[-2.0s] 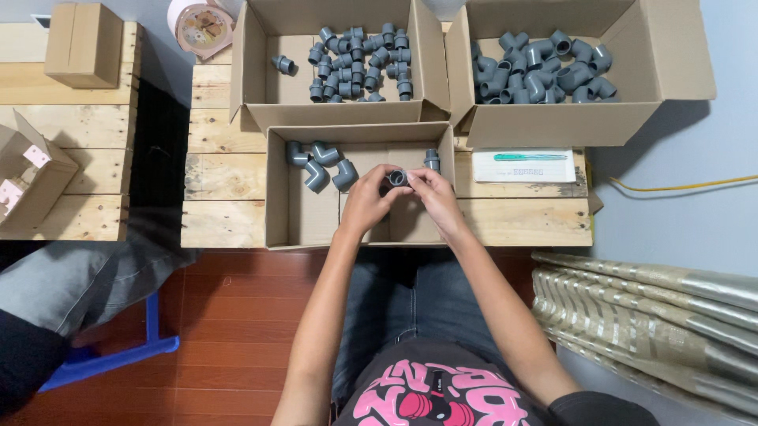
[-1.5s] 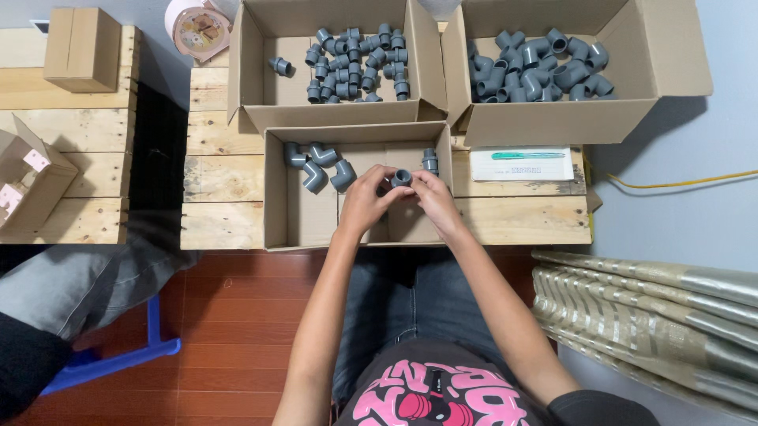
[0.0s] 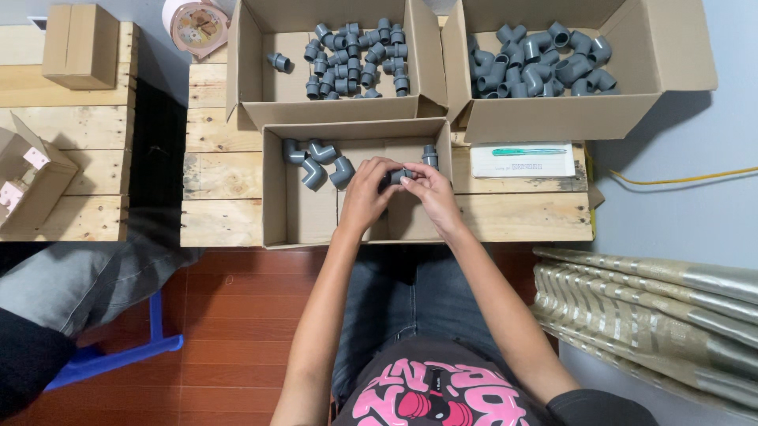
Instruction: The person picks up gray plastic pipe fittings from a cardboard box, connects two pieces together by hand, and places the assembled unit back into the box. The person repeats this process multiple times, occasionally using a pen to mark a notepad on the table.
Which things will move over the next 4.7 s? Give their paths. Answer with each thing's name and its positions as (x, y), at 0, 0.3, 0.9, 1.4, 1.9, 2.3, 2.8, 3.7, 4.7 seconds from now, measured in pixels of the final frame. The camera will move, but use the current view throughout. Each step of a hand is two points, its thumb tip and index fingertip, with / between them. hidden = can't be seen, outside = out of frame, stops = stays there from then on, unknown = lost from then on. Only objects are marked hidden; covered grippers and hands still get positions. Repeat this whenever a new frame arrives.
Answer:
right hand: (402, 180)/(405, 164) (404, 177)/(405, 165) (410, 178)/(405, 167) (402, 176)/(406, 161) (405, 173)/(403, 176) (409, 173)/(401, 182) (408, 182)/(399, 182) (409, 185)/(406, 166) (407, 174)/(408, 167)

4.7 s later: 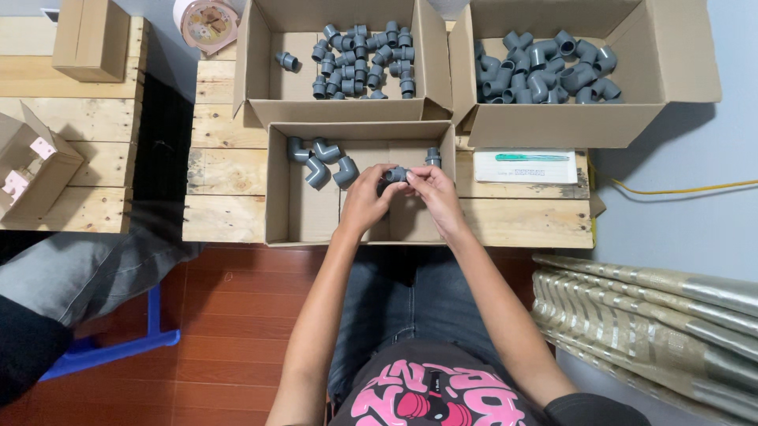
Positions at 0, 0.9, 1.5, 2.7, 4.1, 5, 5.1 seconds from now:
gray threaded straight pipe adapter: (396, 175) (398, 173) (396, 182) (361, 71) hidden hidden hidden
green pen: (532, 157) (532, 157) (532, 157) (532, 157) (580, 166) (574, 165) (579, 169)
left hand: (404, 183)/(397, 166) (406, 181)/(397, 169) (406, 193)/(406, 169) (374, 70)/(358, 80) (530, 214)/(523, 189) stops
right hand: (411, 176)/(413, 170) (408, 169)/(399, 180) (411, 172)/(403, 175) (495, 200)/(499, 188) (551, 157)/(551, 164) (550, 156)/(553, 163) (558, 157)/(557, 164)

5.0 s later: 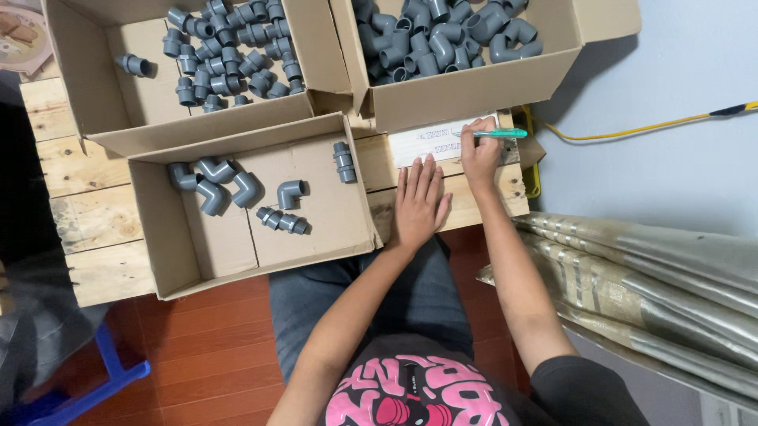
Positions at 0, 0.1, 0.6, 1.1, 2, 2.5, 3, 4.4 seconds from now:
gray plastic pipe elbow: (290, 192) (290, 192) (290, 192) (290, 192) (285, 208) (297, 208) (305, 213) (303, 209)
green pen: (491, 134) (497, 139) (465, 149) (462, 121) hidden hidden hidden hidden
white paper notepad: (443, 142) (444, 141) (444, 145) (438, 142) (429, 162) stops
left hand: (451, 193)/(441, 167) (451, 193)/(441, 168) (445, 194)/(440, 171) (401, 289)/(409, 268) (261, 296)/(247, 277) (300, 226)/(280, 206) (302, 229)/(288, 216) (300, 225)/(287, 205)
right hand: (468, 124)/(472, 133) (475, 125)/(476, 134) (482, 141)/(476, 127) (462, 133)/(472, 114) (283, 224)/(265, 198) (307, 222)/(301, 197) (316, 212)/(303, 191) (313, 211)/(301, 193)

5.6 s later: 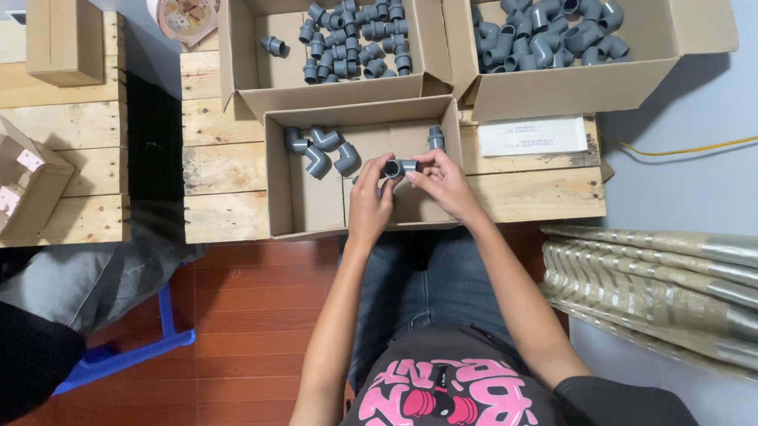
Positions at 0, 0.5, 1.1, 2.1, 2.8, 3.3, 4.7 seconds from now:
left hand: (399, 175)/(392, 153) (404, 175)/(398, 153) (399, 179)/(401, 163) (402, 180)/(403, 161) (404, 181)/(408, 162) (402, 182)/(406, 163) (403, 184)/(400, 162)

